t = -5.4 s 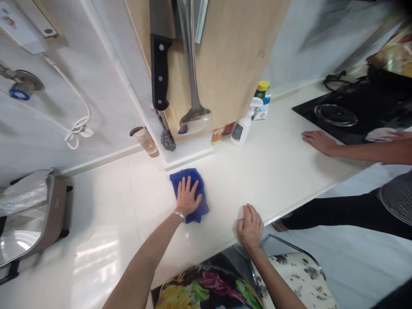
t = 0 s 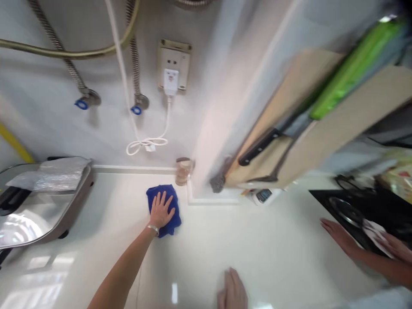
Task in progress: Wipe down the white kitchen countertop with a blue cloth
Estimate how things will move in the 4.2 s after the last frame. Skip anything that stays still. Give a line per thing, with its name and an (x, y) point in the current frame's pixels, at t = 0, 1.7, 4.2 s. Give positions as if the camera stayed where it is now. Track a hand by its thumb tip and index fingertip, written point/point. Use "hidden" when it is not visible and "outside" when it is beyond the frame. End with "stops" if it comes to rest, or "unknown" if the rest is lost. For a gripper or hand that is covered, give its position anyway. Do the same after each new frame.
blue cloth: (164, 209) (183, 266) outside
left hand: (173, 208)/(172, 196) (194, 282)/(193, 253) outside
right hand: (223, 290)/(226, 269) (265, 291)/(267, 271) outside/(178, 288)

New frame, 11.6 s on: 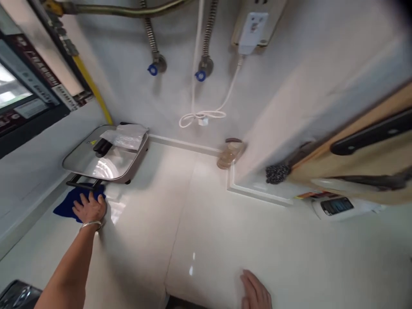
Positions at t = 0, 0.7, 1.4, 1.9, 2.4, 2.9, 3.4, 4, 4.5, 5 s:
blue cloth: (80, 203) (192, 233) (199, 190) (186, 155) (153, 161) (152, 199) (221, 267) (280, 248) (304, 221) (302, 225)
left hand: (99, 195)/(89, 193) (200, 252)/(203, 235) (205, 203)/(206, 192) (195, 162)/(193, 155) (164, 164)/(159, 158) (165, 208)/(159, 196) (227, 293)/(232, 273) (289, 275)/(294, 258) (317, 244)/(316, 229) (313, 248)/(315, 235)
right hand: (248, 296)/(240, 277) (249, 293)/(244, 272) (280, 291)/(288, 278) (278, 290)/(286, 278) (279, 290)/(287, 279) (279, 291)/(288, 279) (306, 304)/(301, 287) (320, 301)/(317, 288) (324, 301)/(319, 286) (328, 303)/(324, 289)

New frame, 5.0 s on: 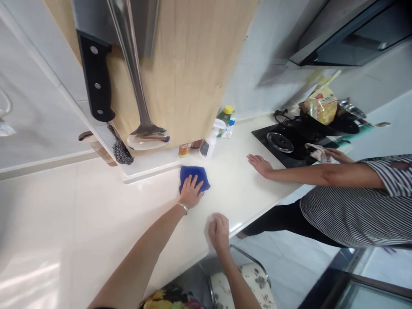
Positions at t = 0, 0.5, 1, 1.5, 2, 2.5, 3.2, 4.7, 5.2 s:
blue cloth: (194, 180) (196, 229) (194, 232) (232, 203) (190, 181) (143, 244) (198, 203) (94, 202) (158, 228)
left hand: (203, 192)/(203, 181) (206, 252)/(208, 233) (89, 285)/(83, 264) (52, 295)/(38, 282) (55, 289)/(40, 279) (53, 297)/(41, 286) unknown
right hand: (215, 223)/(212, 216) (217, 226)/(214, 216) (182, 237)/(185, 221) (221, 199)/(230, 193) (179, 182)/(187, 173) (126, 263)/(130, 236) (188, 206)/(194, 195) (83, 216)/(84, 198) (146, 246)/(149, 222)

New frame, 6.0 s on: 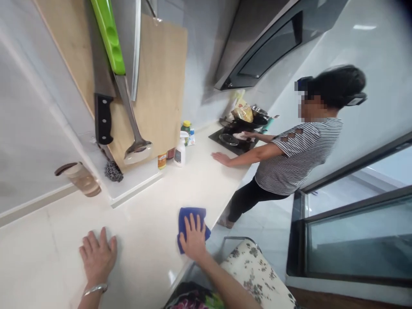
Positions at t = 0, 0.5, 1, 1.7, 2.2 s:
blue cloth: (192, 227) (208, 213) (226, 188) (195, 165) (195, 164)
right hand: (180, 234)/(186, 217) (199, 218)/(200, 205) (218, 190)/(221, 182) (191, 166)/(190, 161) (189, 165)/(190, 161)

